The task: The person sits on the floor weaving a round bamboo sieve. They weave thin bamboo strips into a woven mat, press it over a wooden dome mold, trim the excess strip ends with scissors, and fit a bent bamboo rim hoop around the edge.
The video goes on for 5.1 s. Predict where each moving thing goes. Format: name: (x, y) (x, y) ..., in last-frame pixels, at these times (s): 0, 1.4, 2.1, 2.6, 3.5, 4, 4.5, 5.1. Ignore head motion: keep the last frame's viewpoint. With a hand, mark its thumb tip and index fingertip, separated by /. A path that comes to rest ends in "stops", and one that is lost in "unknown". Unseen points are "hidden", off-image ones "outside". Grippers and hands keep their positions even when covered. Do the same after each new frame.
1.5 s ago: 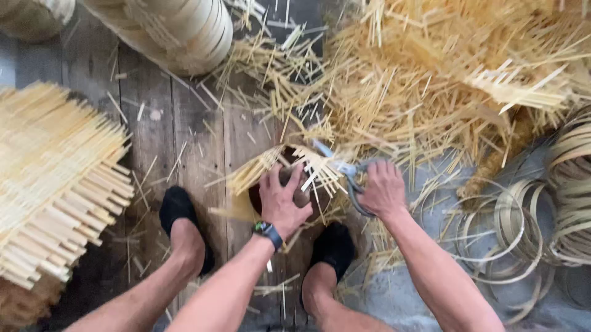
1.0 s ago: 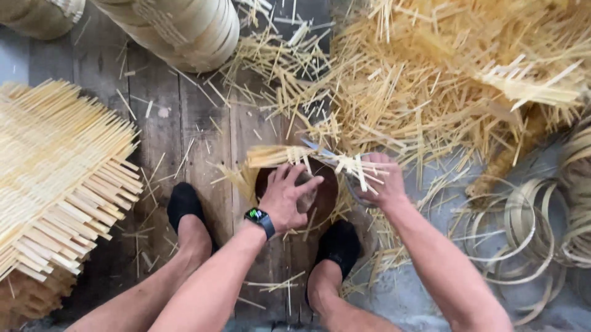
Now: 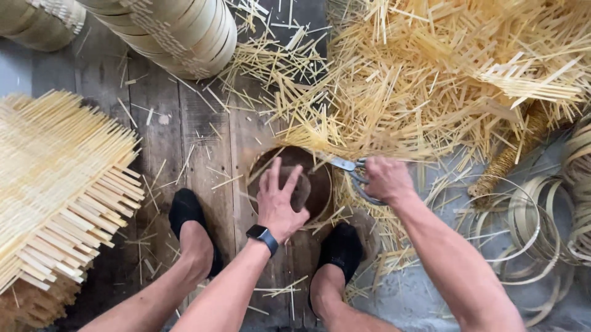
metal scissors: (351, 167) (359, 172) (403, 187) (446, 105) (394, 167) stops
round wooden mold: (292, 188) (294, 190) (295, 193) (288, 192) (301, 195) (300, 194) (301, 201) (301, 187)
round woven bamboo sieve: (292, 188) (294, 190) (295, 193) (288, 192) (301, 195) (300, 195) (303, 202) (301, 188)
pile of bamboo offcuts: (457, 74) (457, 74) (458, 78) (478, 52) (488, 56) stops
left hand: (304, 211)/(299, 167) (299, 215)/(314, 182) (289, 218)/(314, 200) (302, 217)/(310, 179) (323, 153)/(313, 151) (274, 164)/(269, 163) (269, 180)/(268, 181) (269, 204)/(273, 203)
right hand: (367, 178)/(373, 171) (369, 180)/(376, 170) (391, 194)/(401, 191) (441, 114)/(478, 116) (338, 189)/(339, 188) (339, 206)/(340, 209) (341, 210)/(337, 208) (333, 215)/(331, 217)

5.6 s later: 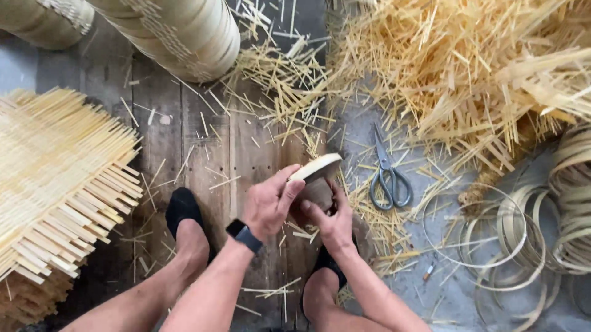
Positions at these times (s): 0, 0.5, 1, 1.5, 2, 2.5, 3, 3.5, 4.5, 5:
round wooden mold: (314, 192) (363, 204) (353, 209) (354, 211) (338, 207) (286, 186) (289, 187) (289, 187) hidden hidden
round woven bamboo sieve: (312, 169) (262, 176) (290, 135) (214, 63) outside hidden hidden hidden hidden hidden
woven bamboo mat: (51, 175) (51, 175) (51, 175) (51, 175) (51, 175) (51, 175) outside (94, 191) (286, 189) (286, 181)
bamboo rim hoop: (474, 225) (474, 225) (474, 225) (474, 225) (474, 225) (474, 225) (474, 225) (474, 225) (474, 225) (488, 224)
left hand: (299, 182)/(296, 165) (237, 153)/(227, 154) (262, 178)/(272, 163) unknown
right hand: (306, 206)/(327, 180) (394, 220)/(377, 206) (379, 220)/(370, 210) (384, 223)/(372, 206) (374, 216)/(359, 203) (323, 204)/(317, 205) (335, 212)/(328, 213) (354, 198)/(339, 196) (350, 201)/(344, 194) (430, 225)/(439, 221)

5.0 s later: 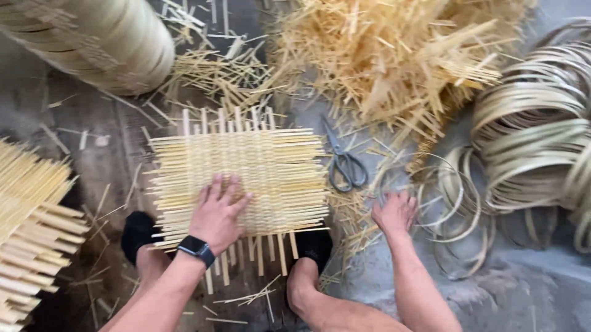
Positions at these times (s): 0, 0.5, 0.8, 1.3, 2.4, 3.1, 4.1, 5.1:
bamboo rim hoop: (420, 189) (429, 159) (300, 248) outside (155, 257) (195, 215) (229, 204) (206, 194)
left hand: (242, 230)/(253, 192) (281, 215)/(276, 175) (291, 216)/(294, 197) (196, 177)/(243, 233) (145, 167)/(158, 190) (175, 177)/(173, 178) (197, 184)/(191, 179) (230, 146)/(231, 136)
right hand: (378, 202)/(385, 197) (408, 185)/(411, 182) (396, 114)/(387, 132) (243, 240)/(233, 229) (319, 146)/(292, 164) (282, 174)/(284, 167) (287, 173)/(291, 169) (224, 234)/(226, 184)

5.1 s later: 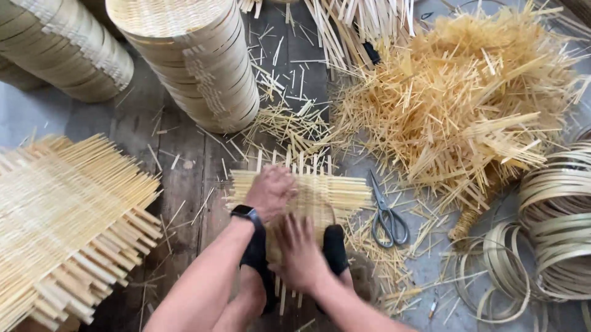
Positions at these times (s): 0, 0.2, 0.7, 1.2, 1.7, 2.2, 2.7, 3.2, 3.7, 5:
woven bamboo mat: (298, 217) (302, 217) (297, 226) (293, 228) (294, 231) (291, 226) (289, 224) (290, 234) (292, 238) (298, 232)
bamboo rim hoop: (295, 221) (299, 224) (296, 230) (292, 231) (294, 231) (288, 221) (285, 220) (290, 233) (292, 236) (295, 230)
left hand: (292, 188)/(292, 179) (297, 186)/(298, 182) (292, 184)/(292, 186) (289, 180)/(284, 190) (292, 197)/(273, 203) (293, 197)/(262, 193) (289, 197)/(263, 195) (289, 208)/(267, 211) (294, 211)/(271, 213) (295, 210)/(289, 189)
right hand: (272, 264)/(283, 219) (271, 269)/(279, 228) (306, 190)/(305, 180) (312, 188)/(313, 197) (323, 189)/(322, 193) (462, 212)/(472, 228) (382, 268)/(384, 259) (325, 224)/(327, 220) (288, 266)/(294, 220) (287, 260)/(286, 231)

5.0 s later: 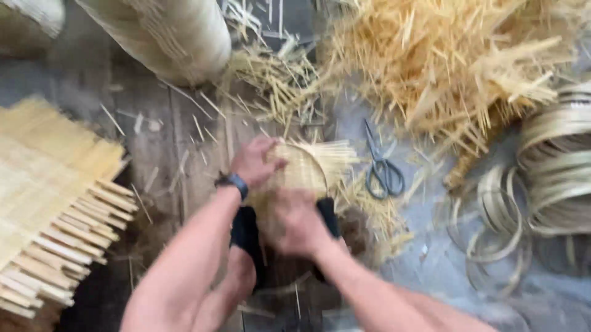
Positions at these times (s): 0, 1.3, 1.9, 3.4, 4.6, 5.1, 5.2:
metal scissors: (379, 163) (379, 163) (377, 178) (344, 196) (354, 184) (364, 184) (364, 181)
round wooden mold: hidden (303, 185) (293, 190) (289, 202) (302, 194) stops
woven bamboo mat: (291, 184) (303, 185) (301, 199) (295, 208) (302, 203) (302, 195) (300, 194)
bamboo rim hoop: (288, 183) (303, 190) hidden hidden hidden hidden hidden
left hand: (288, 161)/(279, 138) (286, 208)/(284, 203) (305, 208)/(279, 165) (314, 187)/(306, 179) (321, 210)/(303, 171) (321, 217)/(302, 169) (325, 211)/(289, 169)
right hand: (281, 214)/(278, 185) (396, 192)/(399, 189) (377, 206)/(378, 197) (343, 203)/(354, 203) (366, 199)/(375, 194) (374, 194)/(379, 187) (369, 194)/(379, 183)

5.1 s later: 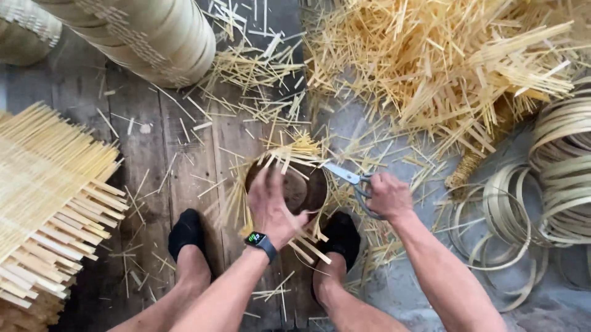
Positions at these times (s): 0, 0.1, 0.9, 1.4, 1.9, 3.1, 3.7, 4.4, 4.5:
metal scissors: (355, 179) (353, 176) (345, 175) (330, 172) (327, 170) (322, 175) (326, 176) (329, 174) (316, 173)
round wooden mold: (288, 189) (287, 188) (284, 190) (285, 198) (281, 196) (277, 200) stops
woven bamboo mat: (284, 192) (283, 191) (278, 190) (279, 196) (278, 194) (277, 200) stops
left hand: (305, 214)/(282, 166) (310, 208)/(271, 166) (301, 209)/(281, 168) (291, 224)/(296, 179) (295, 214)/(280, 171) (296, 216)/(289, 177) (284, 222)/(292, 187) (276, 229)/(297, 198) (276, 230)/(297, 200)
right hand: (368, 189)/(373, 182) (360, 189)/(372, 178) (358, 187)/(364, 176) (354, 181)/(358, 170) (353, 178)/(354, 170) (347, 185)/(353, 171) (351, 186)/(355, 174) (354, 189)/(356, 172) (350, 187)/(351, 164)

